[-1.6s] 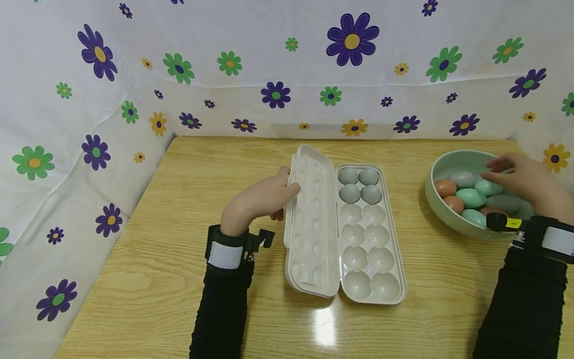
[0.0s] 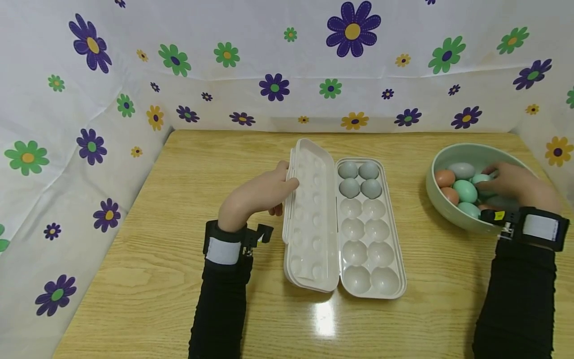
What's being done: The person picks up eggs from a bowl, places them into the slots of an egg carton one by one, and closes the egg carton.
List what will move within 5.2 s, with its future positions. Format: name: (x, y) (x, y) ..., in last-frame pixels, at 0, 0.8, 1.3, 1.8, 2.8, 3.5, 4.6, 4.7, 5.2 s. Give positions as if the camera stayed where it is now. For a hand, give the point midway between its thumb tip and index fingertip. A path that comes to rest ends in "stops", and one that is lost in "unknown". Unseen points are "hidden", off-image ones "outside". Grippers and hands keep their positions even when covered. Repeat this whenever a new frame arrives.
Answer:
mint green egg: (483, 182) (487, 181) (487, 180) (489, 175) (483, 166) (464, 162) (418, 161) (416, 162) (405, 165)
right hand: (460, 183) (461, 176) (463, 175) (464, 171) (454, 162) (436, 159) (397, 162) (395, 163) (384, 165)

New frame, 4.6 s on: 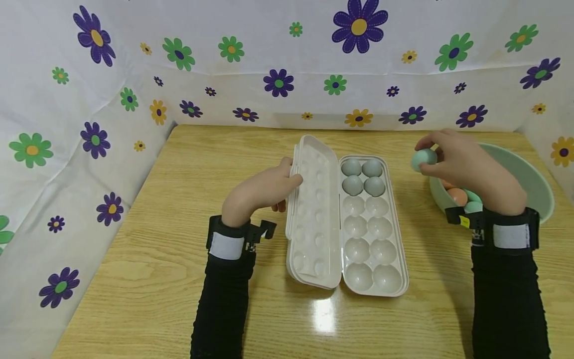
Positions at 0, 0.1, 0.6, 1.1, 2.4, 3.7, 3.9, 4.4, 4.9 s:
mint green egg: (424, 160) (422, 160) (411, 163) (395, 168) (354, 197) (353, 203) stops
right hand: (401, 160) (399, 161) (389, 163) (373, 170) (337, 195) (336, 201) (336, 200) (339, 195) (348, 189)

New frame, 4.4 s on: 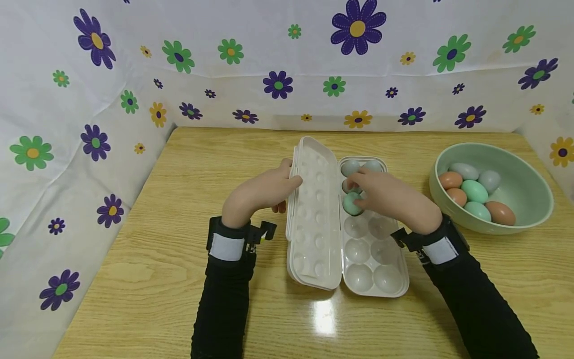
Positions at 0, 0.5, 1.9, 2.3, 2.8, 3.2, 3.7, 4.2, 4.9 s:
right hand: (338, 196) (347, 189) (352, 185) (356, 182) (361, 178) (368, 175) (392, 165) (408, 159) (435, 159)

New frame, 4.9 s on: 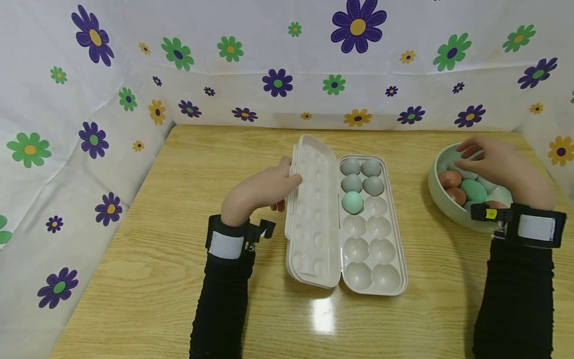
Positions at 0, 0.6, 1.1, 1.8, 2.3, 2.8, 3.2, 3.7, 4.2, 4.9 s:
gray egg: (487, 182) (487, 182) (487, 182) (488, 184) (488, 185) (490, 179) (496, 174) (500, 168) (502, 164) (500, 161)
right hand: (435, 158) (458, 159) (461, 172) unknown

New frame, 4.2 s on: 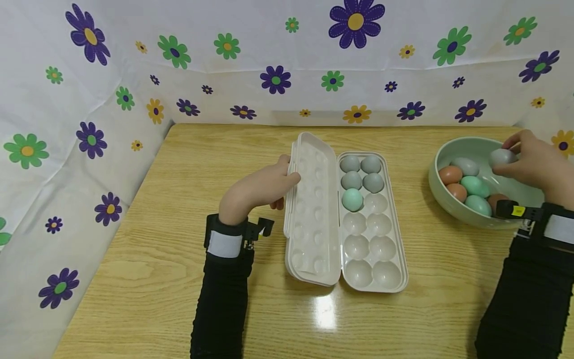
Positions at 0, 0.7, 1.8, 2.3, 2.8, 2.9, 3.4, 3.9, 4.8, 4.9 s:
gray egg: (502, 160) (500, 157) (485, 155) (475, 154) (471, 152) (469, 153) (461, 153) (452, 153) (438, 156) (436, 156)
right hand: (479, 160) (477, 158) (459, 154) (450, 154) (445, 154) (443, 154) (435, 154) (428, 154) (415, 156) (412, 157)

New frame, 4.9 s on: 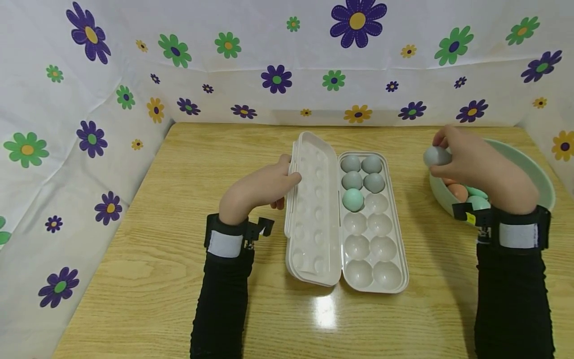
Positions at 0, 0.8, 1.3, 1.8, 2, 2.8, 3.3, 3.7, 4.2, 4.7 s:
gray egg: (438, 157) (413, 163) (408, 166) (406, 168) (405, 168) (401, 171) (393, 175) (390, 176) (387, 178) (383, 180)
right hand: (414, 157) (392, 164) (386, 167) (382, 168) (382, 168) (377, 172) (372, 176) (369, 178) (368, 179) (365, 181)

